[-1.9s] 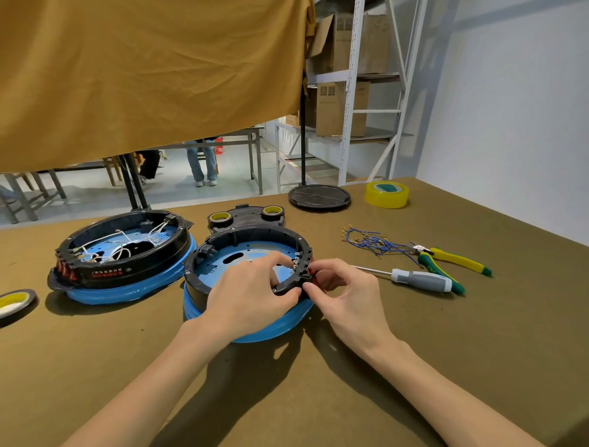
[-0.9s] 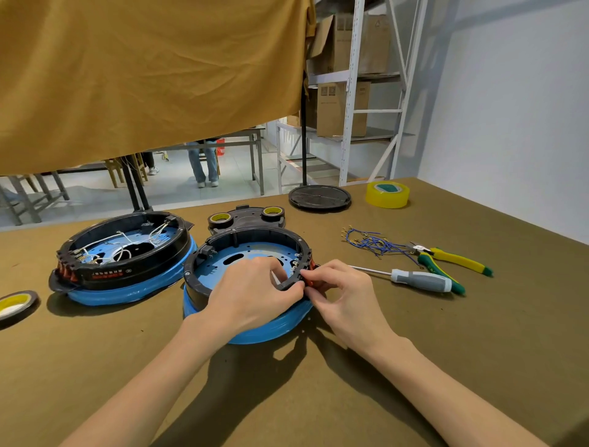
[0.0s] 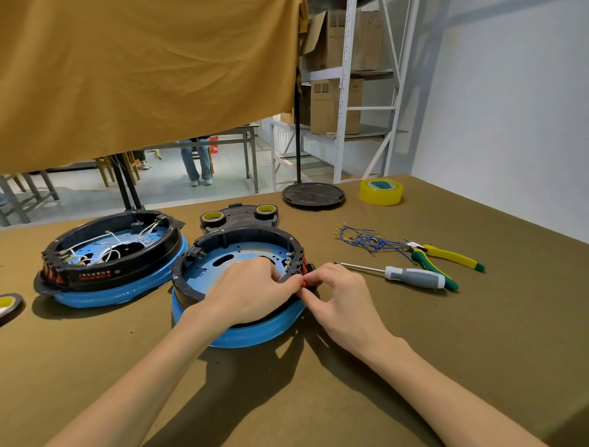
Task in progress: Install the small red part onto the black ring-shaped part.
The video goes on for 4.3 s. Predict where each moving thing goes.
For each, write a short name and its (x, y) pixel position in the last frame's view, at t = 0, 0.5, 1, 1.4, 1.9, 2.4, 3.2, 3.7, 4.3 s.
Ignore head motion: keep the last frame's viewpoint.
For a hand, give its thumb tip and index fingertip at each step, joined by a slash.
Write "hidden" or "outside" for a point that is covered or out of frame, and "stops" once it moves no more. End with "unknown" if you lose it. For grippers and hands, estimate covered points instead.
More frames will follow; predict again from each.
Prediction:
gray-handled screwdriver: (405, 276) (405, 276) (405, 276) (405, 276) (387, 256) (343, 268) (341, 263) (329, 272) (326, 270)
left hand: (305, 273)/(275, 292) (301, 273)/(274, 293) (298, 271)/(277, 285) (298, 270)/(277, 289) (296, 273)/(271, 291) (298, 270)/(270, 289) (297, 272)/(272, 290) (293, 268)/(272, 292) (278, 258)/(262, 283)
right hand: (300, 287)/(297, 274) (299, 289)/(295, 279) (297, 287)/(292, 278) (339, 252)/(340, 246) (377, 247)/(377, 258) (355, 235)/(355, 247) (360, 230)/(353, 245) (349, 240)/(342, 255) (345, 240)/(338, 254)

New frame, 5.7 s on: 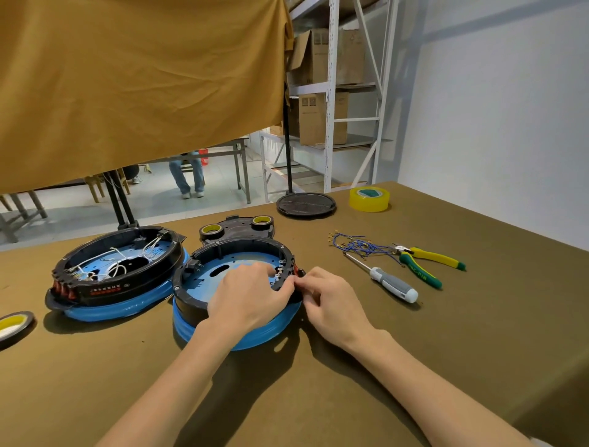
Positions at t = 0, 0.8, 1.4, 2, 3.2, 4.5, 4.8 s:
black ring housing with blue base: (236, 290) (253, 301) (264, 301) (268, 296) (269, 299) (300, 319) (300, 315)
left hand: (295, 270)/(277, 265) (302, 306)/(285, 292) (318, 306)/(297, 300) (275, 313)/(267, 297) (241, 240)/(239, 236) (250, 273)/(257, 257) (250, 268)/(261, 254)
right hand: (303, 290)/(288, 274) (312, 266)/(296, 290) (322, 258)/(304, 282) (290, 310)/(300, 307) (298, 262)/(309, 242) (300, 252)/(308, 255) (335, 231)/(333, 238)

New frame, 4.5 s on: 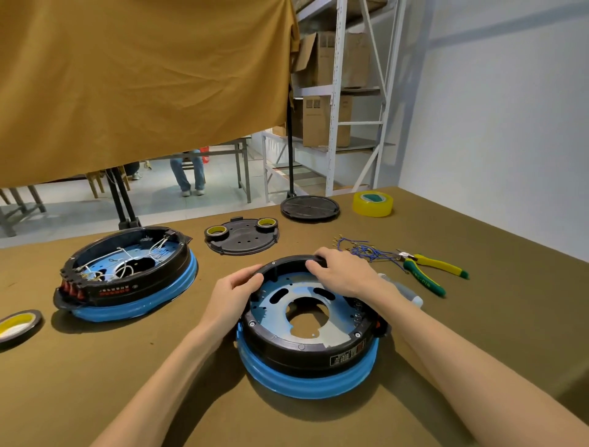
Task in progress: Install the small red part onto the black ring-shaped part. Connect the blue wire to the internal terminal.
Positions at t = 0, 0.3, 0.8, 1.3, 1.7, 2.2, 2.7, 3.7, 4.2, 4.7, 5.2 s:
gray-handled screwdriver: (402, 290) (402, 290) (402, 290) (402, 290) (402, 290) (402, 290) (402, 290) (402, 290) (402, 290) (398, 292) (418, 264)
blue wire with brass terminals: hidden hidden hidden (332, 203) (313, 207) (280, 246) (279, 255) (289, 260) (304, 277) (302, 283) (302, 284)
left hand: (258, 277)/(265, 261) (257, 272)/(269, 258) (259, 272)/(269, 259) (259, 273)/(271, 260) (262, 251)/(271, 242) (267, 248)/(276, 247) (259, 255)/(273, 252) (259, 257)/(275, 258) (270, 263)/(282, 268) (266, 268)/(276, 269) (266, 268)/(277, 270)
right hand: (307, 257)/(314, 260) (341, 236)/(339, 243) (353, 242)/(350, 237) (342, 202)/(338, 199) (319, 200)/(314, 197) (312, 235)/(304, 239) (336, 262)/(315, 258) (316, 271)/(317, 276) (366, 261)/(367, 267) (376, 280)/(385, 279) (397, 259)/(399, 258)

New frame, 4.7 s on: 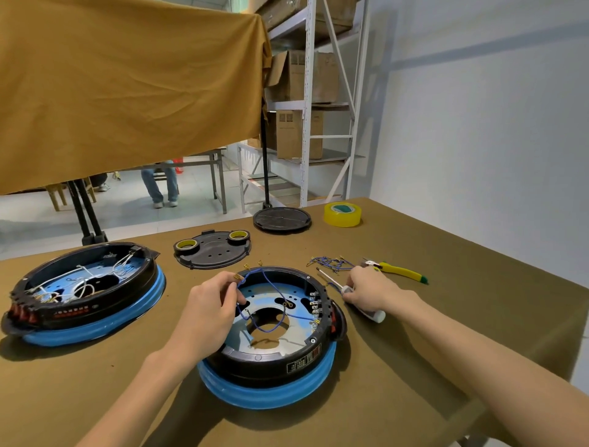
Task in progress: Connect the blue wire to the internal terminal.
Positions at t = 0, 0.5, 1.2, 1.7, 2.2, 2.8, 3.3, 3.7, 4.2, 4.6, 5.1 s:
gray-handled screwdriver: (359, 300) (374, 273) (384, 294) stops
blue wire with brass terminals: (270, 295) (270, 296) (271, 295) (272, 295) (274, 294) (274, 293) (269, 297) (270, 298) (268, 297) (265, 274) (258, 267)
bundle of blue wires: (332, 264) (332, 264) (321, 262) (329, 284) (341, 290) (332, 280) (326, 288) (334, 293) hidden hidden hidden
left hand: (233, 282)/(244, 282) (233, 282)/(245, 283) (237, 280)/(248, 279) (237, 280)/(249, 279) (236, 280)/(247, 278) (236, 281)/(246, 280) (233, 285)/(243, 283) (232, 285)/(243, 284) (234, 284)/(246, 282) (231, 262)/(232, 257) (218, 251)/(229, 248)
right hand: (343, 289)/(352, 288) (362, 268)/(365, 267) (318, 263)/(324, 248) (324, 286)/(321, 273) (367, 285)/(363, 288) (344, 284)/(339, 280) (325, 291)/(324, 287) (366, 281)/(365, 280) (290, 262)/(286, 268) (282, 263)/(274, 287) (291, 260)/(282, 276)

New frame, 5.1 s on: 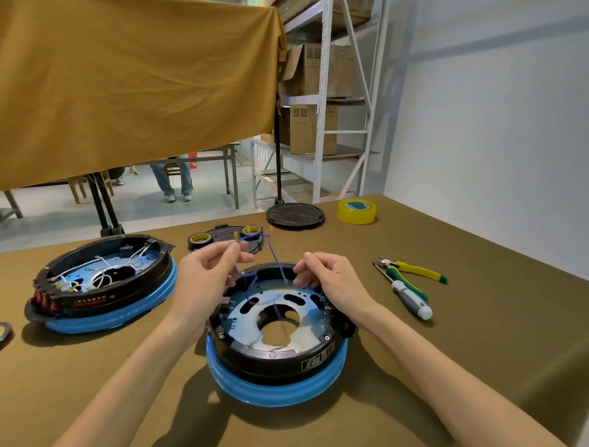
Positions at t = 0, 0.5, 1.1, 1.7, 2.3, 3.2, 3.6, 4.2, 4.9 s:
black ring housing with blue base: (277, 332) (277, 331) (276, 335) (274, 344) (277, 358) (278, 362) (283, 355) (286, 352) (313, 353)
blue wire with brass terminals: (272, 263) (278, 255) (302, 297) (302, 274) (303, 323) (289, 305) (289, 308) (299, 274) (296, 269)
left hand: (233, 246)/(243, 242) (270, 274)/(276, 265) (303, 307)/(305, 305) (278, 241)/(287, 239) (283, 303)/(287, 315) (268, 288)/(270, 304) (263, 293)/(266, 305) (259, 283)/(259, 278) (250, 291)/(247, 274)
right hand: (306, 256)/(296, 272) (302, 267)/(297, 271) (304, 265)/(296, 267) (299, 269)/(292, 269) (312, 275)/(326, 297) (310, 288)/(311, 279) (295, 282)/(292, 270) (305, 263)/(302, 262) (305, 240)/(299, 243)

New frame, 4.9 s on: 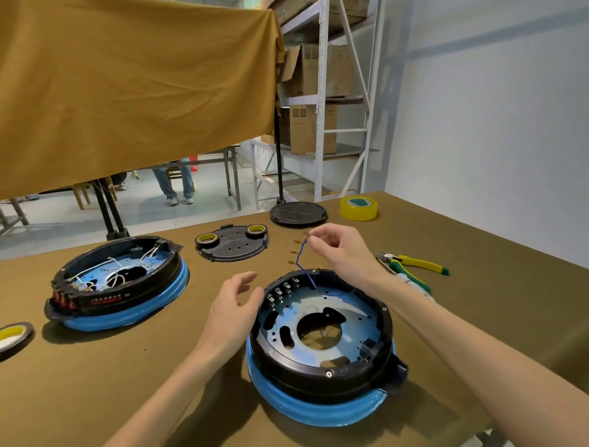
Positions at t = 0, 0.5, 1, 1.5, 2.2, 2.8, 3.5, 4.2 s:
blue wire with brass terminals: (303, 264) (311, 336) (307, 329) (306, 331) (303, 340) stops
left hand: (259, 286)/(255, 269) (259, 295)/(269, 288) (259, 296)/(279, 282) stops
right hand: (310, 236)/(304, 239) (309, 301)/(312, 313) (305, 298)/(309, 306) (303, 300)/(309, 308) (293, 295)/(295, 301) (293, 293)/(296, 302) (292, 294)/(292, 300) (289, 294)/(290, 298)

